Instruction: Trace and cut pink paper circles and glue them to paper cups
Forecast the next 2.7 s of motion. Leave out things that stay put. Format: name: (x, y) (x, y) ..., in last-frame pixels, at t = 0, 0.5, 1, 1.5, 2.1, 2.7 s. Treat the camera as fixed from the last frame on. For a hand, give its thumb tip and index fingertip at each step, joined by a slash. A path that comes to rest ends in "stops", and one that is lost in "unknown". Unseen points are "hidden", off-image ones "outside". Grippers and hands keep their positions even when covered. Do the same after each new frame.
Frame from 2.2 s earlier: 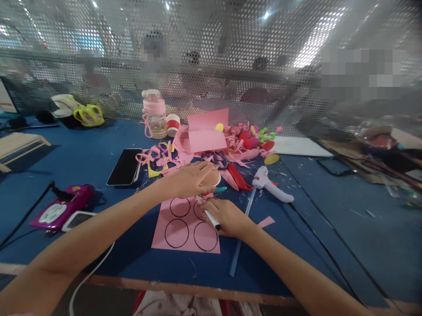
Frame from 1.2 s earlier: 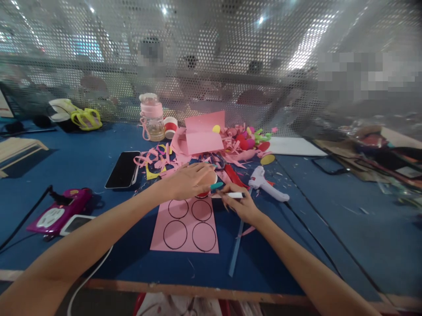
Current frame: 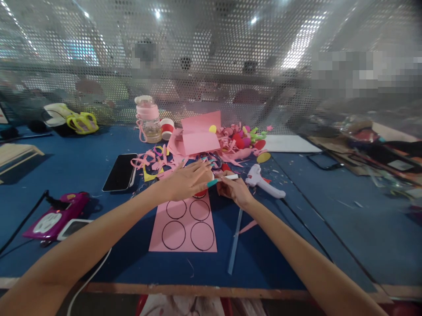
white marker pen: (229, 177) (231, 183) (233, 201) (186, 220) (180, 214) (201, 224)
right hand: (219, 176)/(222, 180) (219, 181)/(223, 186) (216, 197)/(218, 204) (188, 211)/(183, 205) (184, 209)/(178, 195) (202, 220)/(195, 216)

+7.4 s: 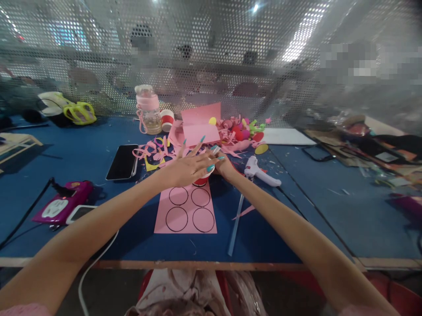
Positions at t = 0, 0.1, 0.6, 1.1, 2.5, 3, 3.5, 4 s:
red and white paper cup: (203, 176) (203, 175) (204, 176) (204, 176) (183, 166) (186, 170) (188, 171) (190, 170)
white marker pen: (220, 156) (222, 158) (229, 166) (231, 172) (222, 164) (227, 163) (224, 165) (224, 166)
pink paper sheet with traced circles: (189, 199) (189, 199) (189, 199) (189, 199) (188, 198) (198, 199) stops
left hand: (211, 170)/(220, 160) (210, 170)/(219, 160) (210, 170)/(219, 161) (210, 171)/(219, 161) (182, 175)/(190, 149) (197, 174)/(203, 155) (194, 170)/(204, 168) (194, 179)/(205, 162)
right hand: (204, 152)/(205, 155) (208, 154)/(210, 158) (219, 161)/(222, 172) (222, 167)/(223, 176) (208, 174)/(216, 166) (216, 177)/(223, 166) (215, 179)/(219, 169) (214, 179)/(218, 170)

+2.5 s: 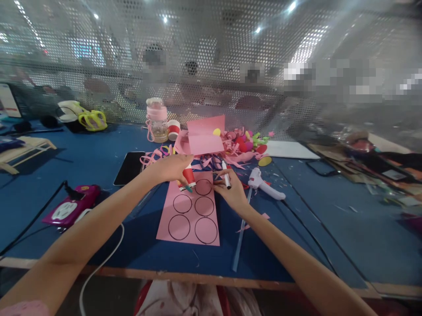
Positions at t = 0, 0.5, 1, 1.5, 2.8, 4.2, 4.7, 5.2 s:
red and white paper cup: (188, 175) (191, 179) (193, 180) (195, 180) (195, 184) stops
white marker pen: (226, 175) (231, 174) (228, 176) (228, 176) (227, 206) (217, 196) (225, 184) (222, 176)
pink paper sheet with traced circles: (192, 207) (202, 209) stops
left hand: (187, 184)/(195, 159) (202, 184)/(208, 165) (198, 180)/(208, 178) (198, 189)/(209, 172) (196, 179)/(200, 180) (198, 181)/(201, 181) (202, 180)/(205, 179) (205, 178)/(211, 167)
right hand: (212, 184)/(220, 176) (220, 187)/(227, 177) (219, 189)/(223, 180) (218, 189)/(222, 181) (218, 203)/(213, 203) (205, 196)/(206, 199) (211, 183)/(214, 187) (209, 174)/(214, 178)

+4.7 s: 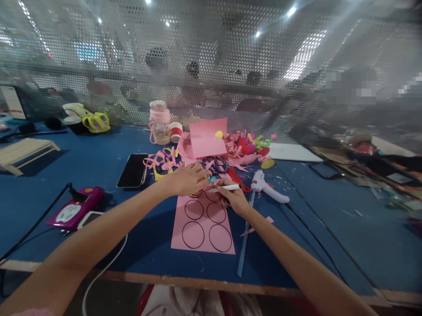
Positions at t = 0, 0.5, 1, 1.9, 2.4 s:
white marker pen: (229, 187) (226, 178) (222, 178) (230, 195) (182, 219)
left hand: (205, 183)/(208, 181) (208, 180)/(214, 169) stops
right hand: (215, 186)/(217, 190) (212, 177)/(217, 181) (209, 177)/(217, 181) (216, 189)/(220, 198) (185, 210)/(177, 204)

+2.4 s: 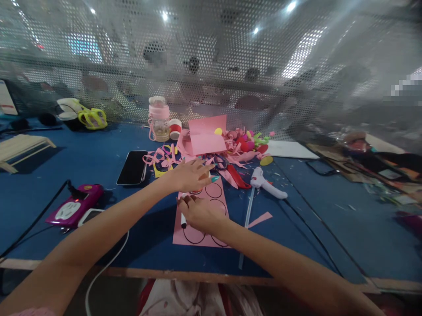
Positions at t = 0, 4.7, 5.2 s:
white marker pen: (183, 216) hidden (215, 161)

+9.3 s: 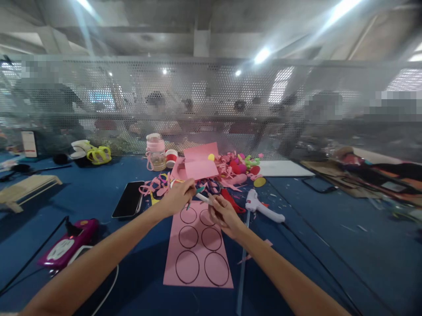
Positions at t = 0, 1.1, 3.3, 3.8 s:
white marker pen: (203, 198) (207, 188) hidden hidden
pink paper sheet with traced circles: (199, 239) (199, 238) (181, 181) (186, 186)
scissors with blue handles: hidden hidden (238, 174) (246, 179)
left hand: (195, 190)/(193, 194) (185, 223)/(189, 190) (163, 163)/(161, 153) (168, 166)/(166, 155)
right hand: (211, 199)/(209, 203) (213, 197)/(213, 184) (226, 182)/(228, 182) (222, 190)/(226, 193)

